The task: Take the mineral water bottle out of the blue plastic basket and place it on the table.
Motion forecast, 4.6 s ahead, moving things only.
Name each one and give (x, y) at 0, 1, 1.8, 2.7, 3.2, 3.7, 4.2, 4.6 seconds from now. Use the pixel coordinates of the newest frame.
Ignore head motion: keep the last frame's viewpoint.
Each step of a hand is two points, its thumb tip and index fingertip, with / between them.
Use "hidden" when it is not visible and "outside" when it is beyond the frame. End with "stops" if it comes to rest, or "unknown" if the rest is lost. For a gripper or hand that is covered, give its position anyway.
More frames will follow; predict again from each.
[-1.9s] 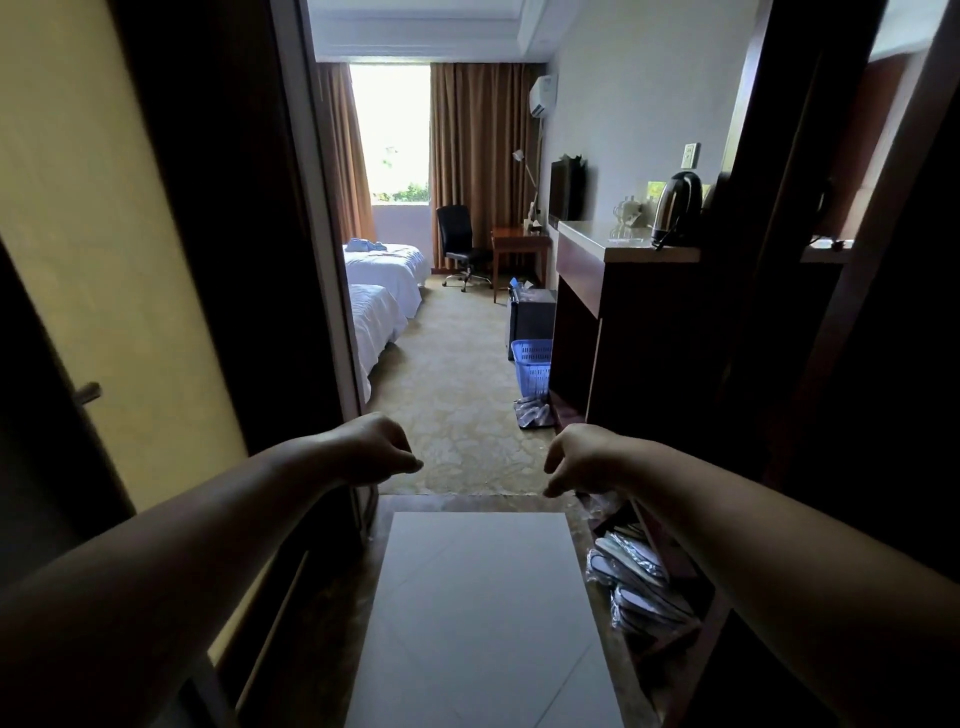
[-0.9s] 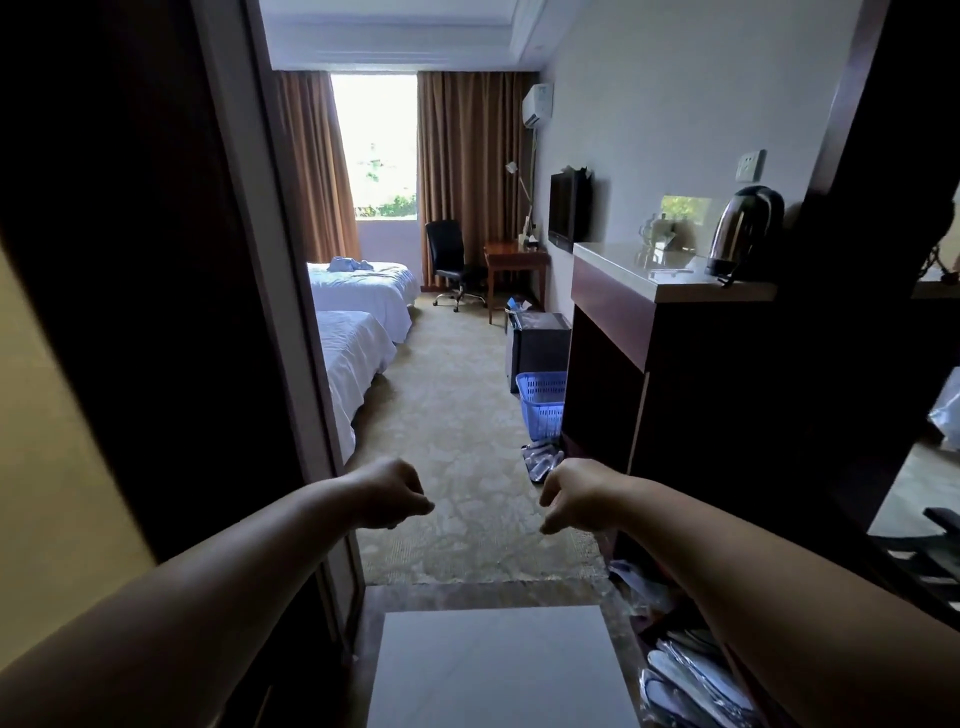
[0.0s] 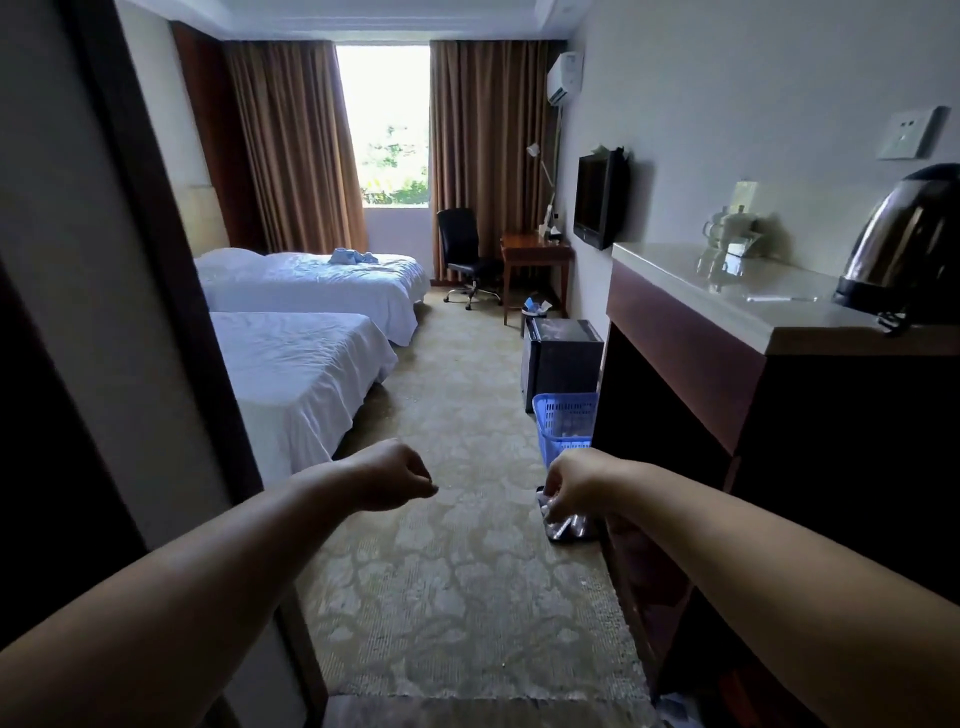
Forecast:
left hand: (434, 487)/(426, 490) (443, 347)/(438, 352) (455, 309)/(451, 313) (512, 285)/(511, 288) (547, 286)/(547, 290) (568, 299)/(566, 305) (565, 307)/(565, 311) (552, 343)/(555, 348)
right hand: (542, 519)/(546, 501) (511, 367)/(519, 365) (501, 327)/(505, 328) (539, 300)/(544, 302) (557, 300)/(564, 303) (570, 313)/(579, 320) (567, 316)/(573, 324) (560, 351)/(566, 358)

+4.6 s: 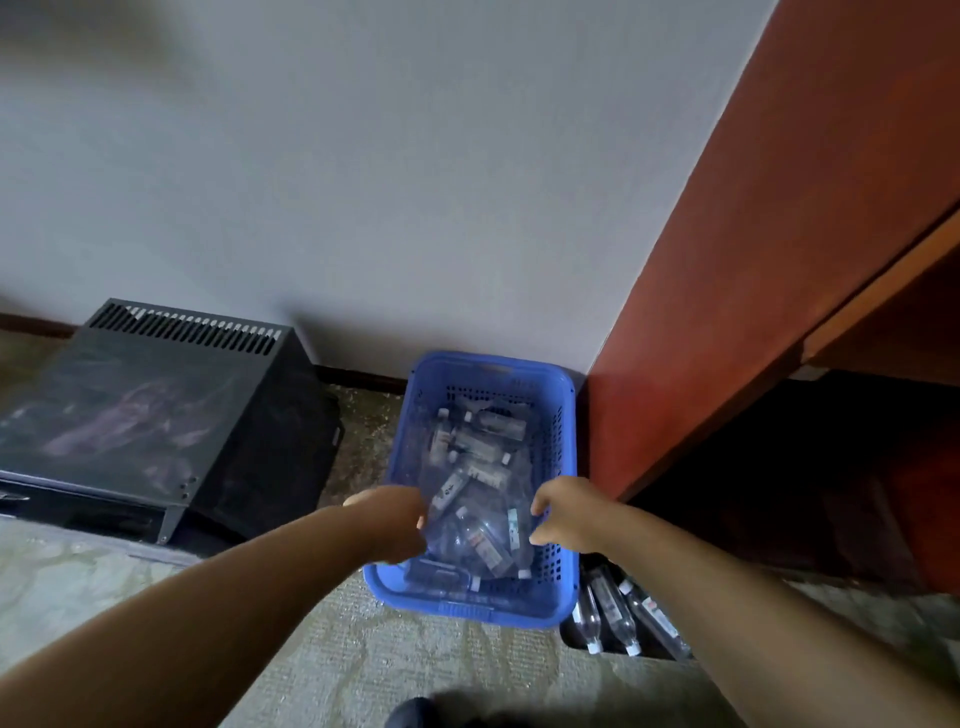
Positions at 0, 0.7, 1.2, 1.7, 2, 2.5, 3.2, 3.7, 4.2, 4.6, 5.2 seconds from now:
clear water bottle with white cap: (441, 576) (441, 576) (441, 576) (446, 555) (449, 511) (409, 334) hidden hidden hidden outside outside
clear water bottle with white cap: (483, 542) (483, 542) (483, 542) (475, 533) (503, 496) (623, 325) hidden hidden hidden outside outside
left hand: (422, 533)/(423, 521) (446, 562)/(451, 547) (440, 562)/(444, 558) (441, 539)/(439, 536) (428, 521)/(432, 501) (415, 380)/(394, 316) outside unknown
right hand: (533, 536)/(547, 522) (504, 541)/(508, 539) (491, 548)/(495, 541) (471, 546)/(489, 520) (500, 519)/(516, 488) (625, 362)/(638, 292) unknown

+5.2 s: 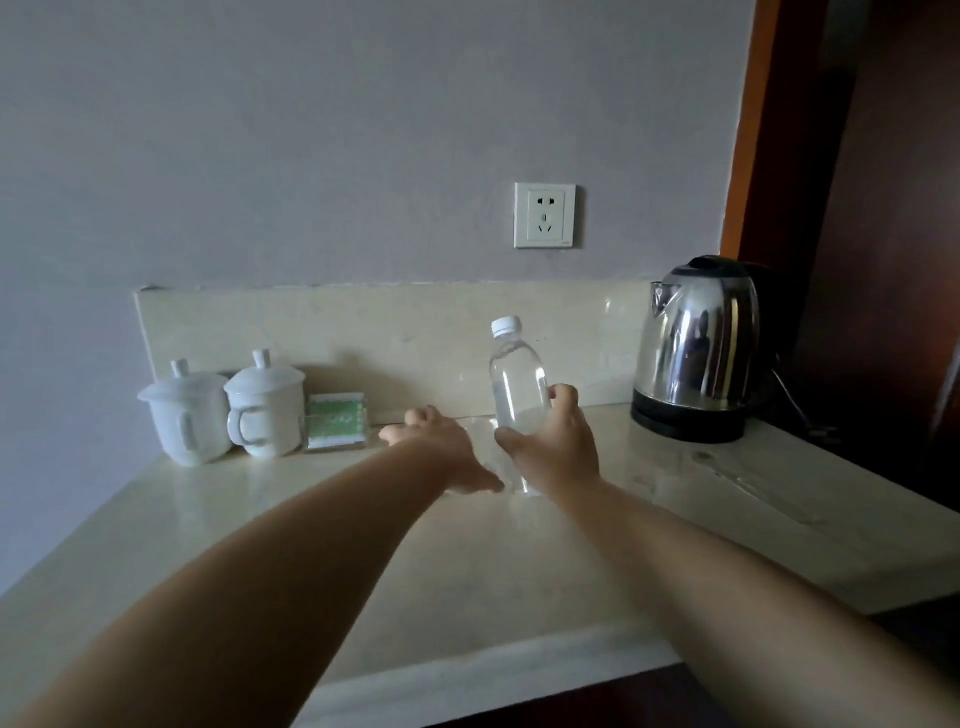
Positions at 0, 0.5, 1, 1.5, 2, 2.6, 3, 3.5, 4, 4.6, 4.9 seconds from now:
clear water bottle with white cap: (468, 446) (423, 446) (410, 399) (372, 402) (360, 404) (401, 386) (393, 377) (392, 371) stops
clear water bottle with white cap: (522, 405) (534, 407) (538, 400) (535, 399) (527, 396) (466, 379) (439, 372) stops
left hand: (496, 490)/(437, 439) (456, 456)/(416, 423) (410, 376)/(407, 394) (340, 384)/(360, 394) (383, 424)/(341, 425) (409, 448)/(382, 434) (398, 434)/(381, 436) (394, 435)/(371, 420) (398, 426)/(377, 394) (379, 420)/(357, 416) (399, 422)/(388, 419)
right hand: (497, 430)/(539, 405) (493, 437)/(546, 410) (510, 439)/(546, 413) (515, 439)/(538, 424) (494, 433)/(532, 409) (457, 420)/(483, 408) (431, 411)/(450, 412) (431, 409)/(455, 393) (426, 412)/(453, 400) stops

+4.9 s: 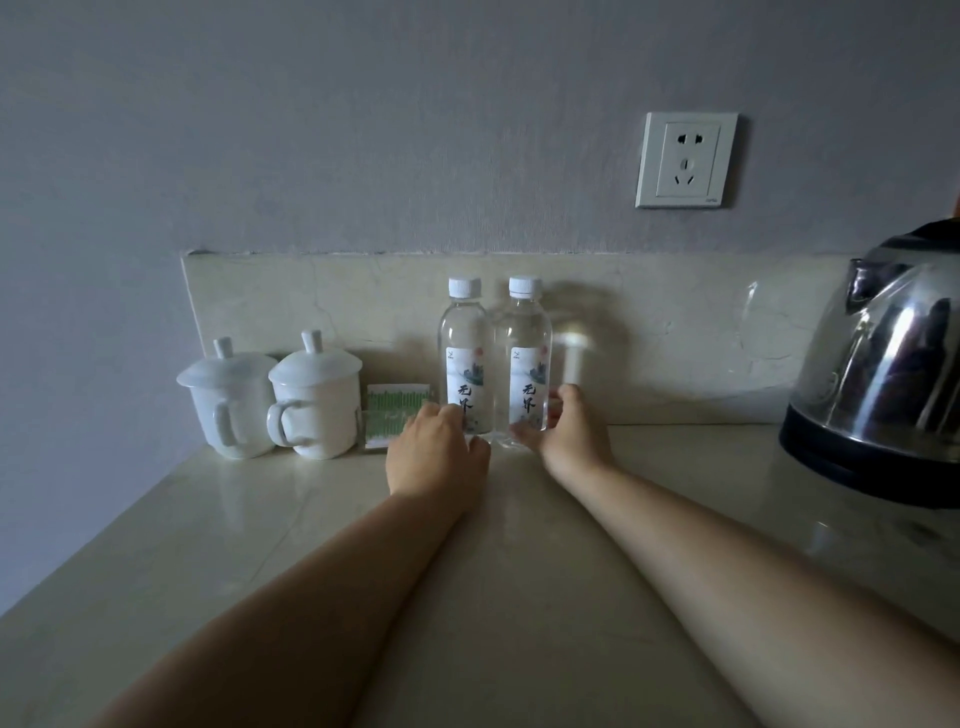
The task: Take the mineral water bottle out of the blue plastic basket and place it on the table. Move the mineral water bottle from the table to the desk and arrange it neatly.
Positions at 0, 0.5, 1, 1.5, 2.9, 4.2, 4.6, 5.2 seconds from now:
left hand: (473, 432)/(459, 425) (465, 468)/(453, 488) (383, 688)/(344, 684) unknown
right hand: (507, 428)/(540, 401) (519, 479)/(533, 475) (456, 676)/(480, 658) outside outside outside outside outside

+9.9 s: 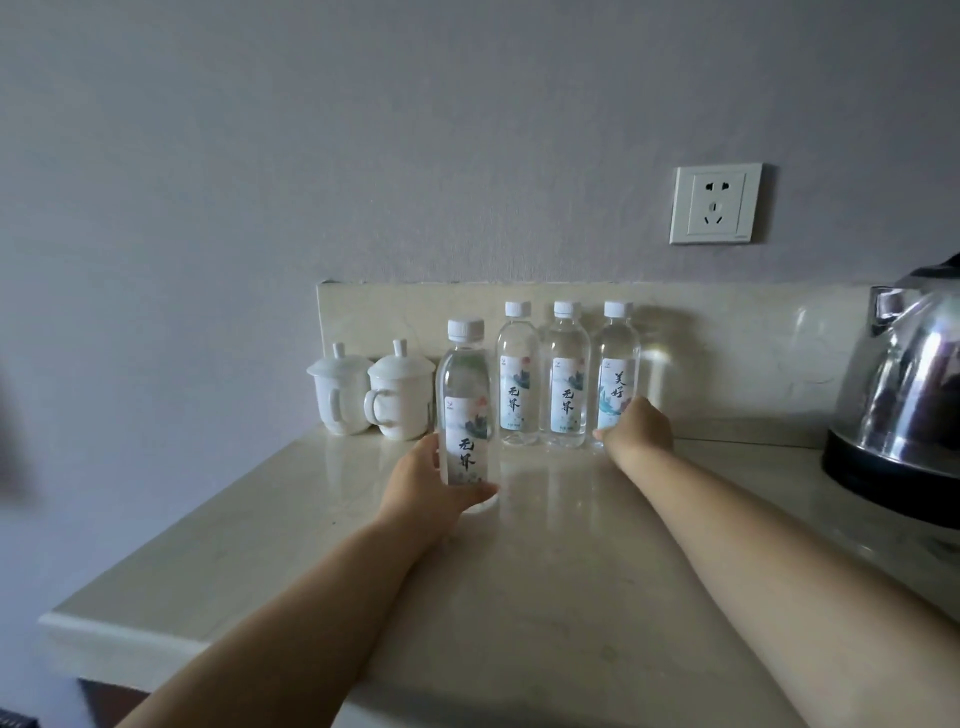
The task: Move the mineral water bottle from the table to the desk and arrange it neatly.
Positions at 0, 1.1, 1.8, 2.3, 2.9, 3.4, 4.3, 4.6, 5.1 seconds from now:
clear water bottle with white cap: (468, 417) hidden hidden hidden outside outside outside outside outside

